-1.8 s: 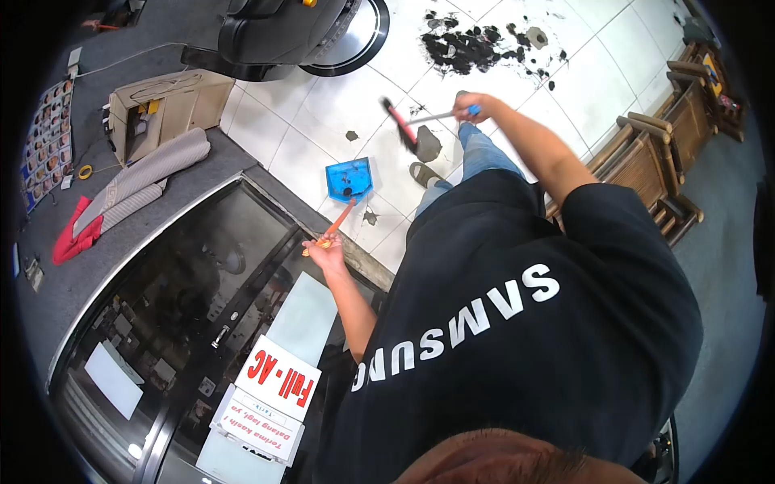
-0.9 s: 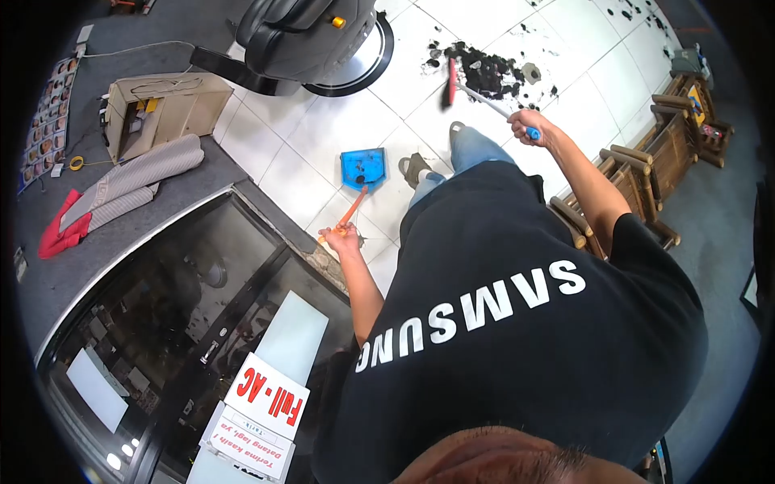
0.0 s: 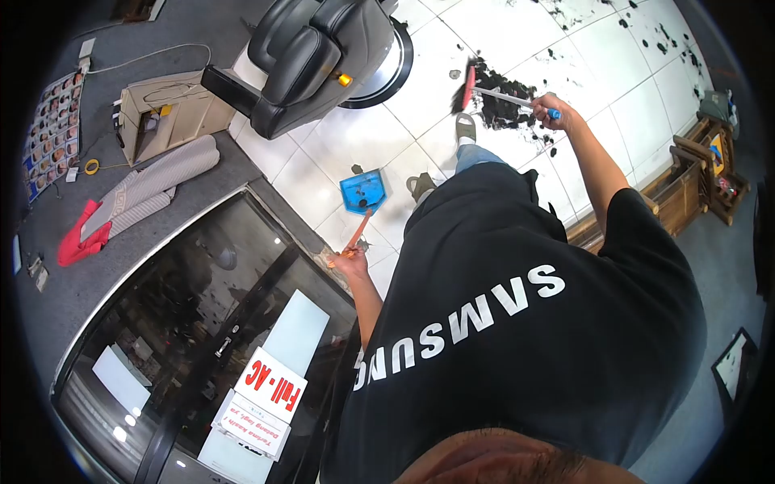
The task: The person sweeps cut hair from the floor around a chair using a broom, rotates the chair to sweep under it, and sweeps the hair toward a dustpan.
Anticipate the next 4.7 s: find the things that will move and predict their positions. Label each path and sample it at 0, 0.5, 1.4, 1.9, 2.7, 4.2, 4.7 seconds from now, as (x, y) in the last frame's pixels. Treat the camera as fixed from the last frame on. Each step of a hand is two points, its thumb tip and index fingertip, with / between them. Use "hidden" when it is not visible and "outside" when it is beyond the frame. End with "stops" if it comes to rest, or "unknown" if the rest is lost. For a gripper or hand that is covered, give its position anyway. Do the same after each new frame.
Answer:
broom with red head and grey handle: (498, 96) (429, 92) (459, 64) (424, 69) (479, 59) (461, 177) (492, 163)
blue dustpan with orange handle: (364, 198) (385, 163) (396, 151) (400, 149) (399, 135) (398, 107) (399, 113)
left hand: (325, 259)/(340, 249) (337, 248)/(348, 239) (335, 227)/(350, 221) (341, 222)/(356, 217) (329, 201)/(344, 198) (347, 108)/(353, 121) (356, 102)/(376, 116)
right hand: (532, 102)/(538, 104) (458, 92)/(466, 91) (482, 67)/(489, 67) (449, 71)/(457, 71) (489, 76)/(492, 79) (450, 264)/(451, 265) (489, 212)/(484, 213)

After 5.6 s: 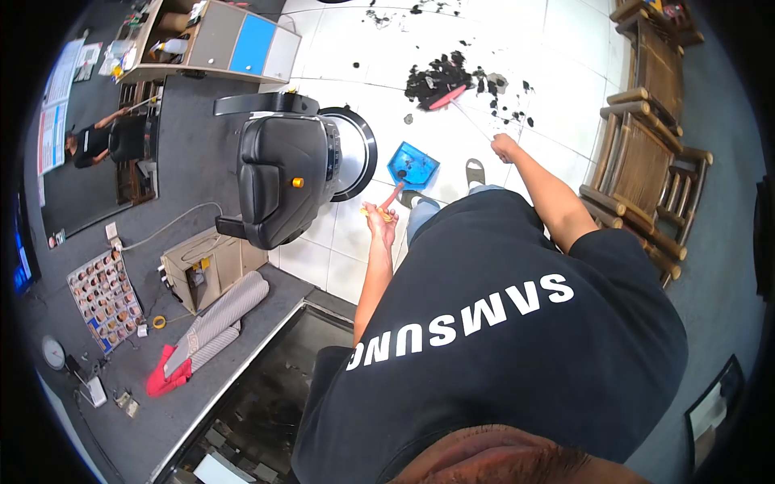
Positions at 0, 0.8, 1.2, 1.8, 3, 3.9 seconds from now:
broom with red head and grey handle: (469, 119) (530, 156) (528, 107) (576, 249) (602, 168) (577, 87)
blue dustpan with orange handle: (409, 172) (434, 163) (448, 158) (456, 152) (456, 138) (478, 109)
left hand: (363, 203)/(377, 205) (379, 188)/(394, 193) (380, 180)/(395, 186) (387, 170)/(400, 178) (390, 155)/(406, 161) (418, 153)/(434, 154)
right hand: (498, 151)/(495, 150) (550, 210)/(552, 200) (546, 159)/(545, 150) (565, 274)/(563, 273) (582, 167)/(585, 169) (553, 80)/(553, 77)

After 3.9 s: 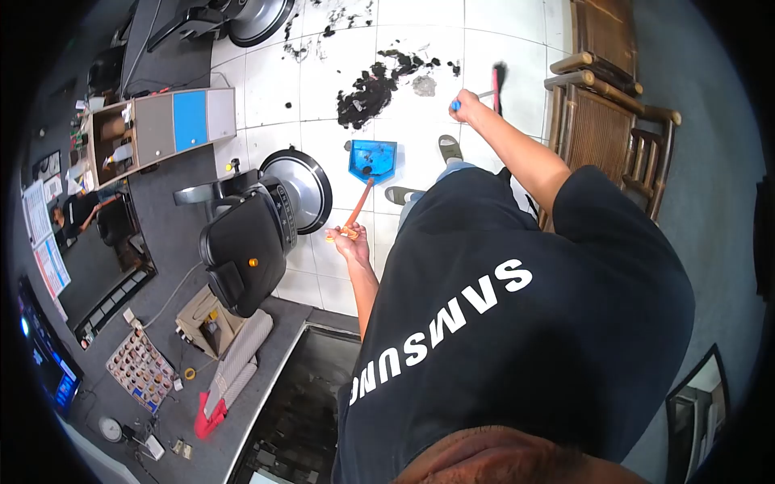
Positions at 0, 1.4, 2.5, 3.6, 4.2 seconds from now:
broom with red head and grey handle: (484, 94) (308, 175) (315, 131) (263, 123) (251, 149)
blue dustpan with orange handle: (372, 167) (339, 222) (332, 209) (315, 217) (319, 209)
left hand: (325, 231)/(339, 227) (312, 271)/(322, 265) (311, 274)/(322, 265) (300, 274)/(310, 264) (308, 273)/(316, 260)
right hand: (454, 96)/(454, 93) (324, 157)/(325, 156) (327, 104)/(329, 102) (271, 105)/(268, 102) (259, 129)/(256, 126)

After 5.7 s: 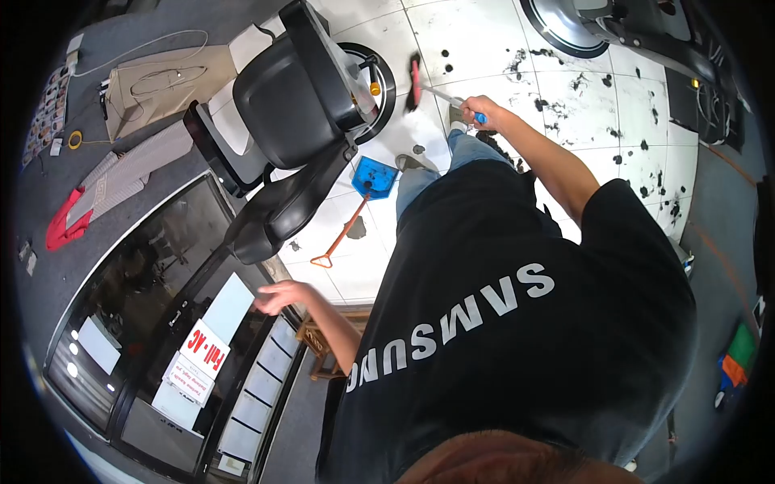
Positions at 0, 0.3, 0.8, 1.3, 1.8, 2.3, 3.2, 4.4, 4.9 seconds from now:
broom with red head and grey handle: (441, 94) (419, 80) (429, 61) (448, 78) (426, 51) (420, 36) (356, 2) outside outside
black barber chair: (297, 125) (297, 124) (295, 124) (295, 124) (298, 120) (297, 116) stops
left hand: (262, 287)/(261, 298) (236, 220)/(244, 218) (284, 248)/(257, 221) (286, 240)/(259, 215) (309, 208)/(276, 179) (308, 147)/(269, 125) (297, 95)/(268, 87) (302, 102)/(273, 95) (298, 106)/(271, 100)
right hand: (458, 109)/(462, 109) (447, 99)/(451, 102) (455, 91)/(452, 91) (485, 107)/(485, 105) (488, 103)/(493, 99) (499, 69)/(507, 70) outside outside outside

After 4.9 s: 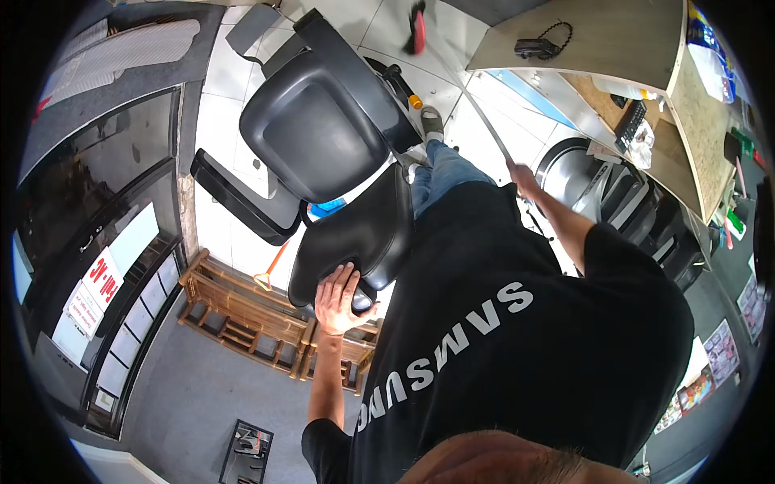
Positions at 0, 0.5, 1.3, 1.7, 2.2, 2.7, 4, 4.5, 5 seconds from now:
broom with red head and grey handle: (466, 93) (474, 135) (478, 88) (468, 102) (472, 69) (474, 68) (455, 81) (478, 132) (439, 78)
right hand: (507, 158)/(511, 175) (499, 165)/(501, 187) (494, 128)/(495, 146) (483, 133)/(482, 150) (480, 104)/(480, 119) (479, 96)/(479, 105) (480, 119)/(483, 141) (510, 183)/(516, 199) (468, 130)/(473, 133)

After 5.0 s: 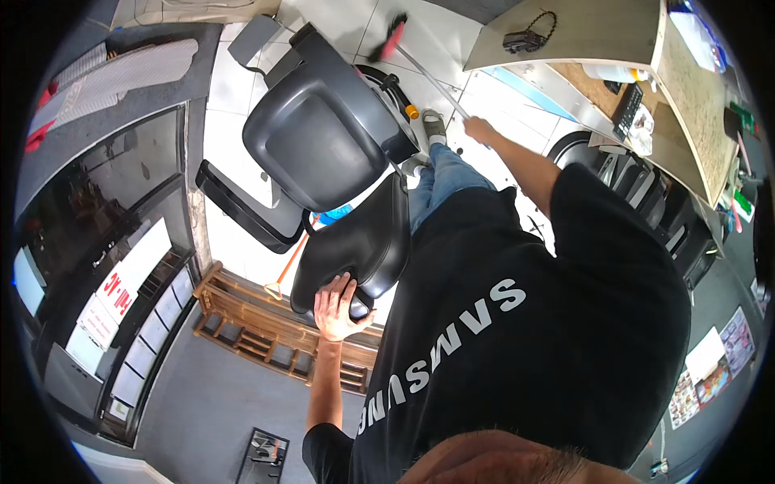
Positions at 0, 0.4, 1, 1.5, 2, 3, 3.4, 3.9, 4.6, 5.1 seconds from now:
broom with red head and grey handle: (432, 81) (458, 106) (455, 132) (400, 54) (459, 115) (480, 134) (352, 27) (401, 28) (471, 71) (473, 88)
black barber chair: (321, 155) (319, 155) (326, 154) (332, 153) (312, 160) (298, 161) (300, 150) (292, 148) (310, 150) (320, 163)
left hand: (373, 305)/(355, 282) (371, 305)/(354, 282) (373, 306)/(355, 283) (372, 306)/(355, 283) (370, 307)/(351, 283) (365, 307)/(348, 282) (366, 306)/(348, 282) (361, 305)/(344, 282) (363, 311)/(346, 288) (360, 315)/(346, 293)
right hand: (465, 131)/(470, 133) (502, 159)/(506, 160) (505, 181)/(498, 162) (451, 102)/(443, 83) (509, 159)/(500, 141) (522, 180)/(521, 169) (397, 58)/(397, 46) (443, 64)/(443, 61) (494, 126)/(495, 117) (482, 135)/(481, 130)

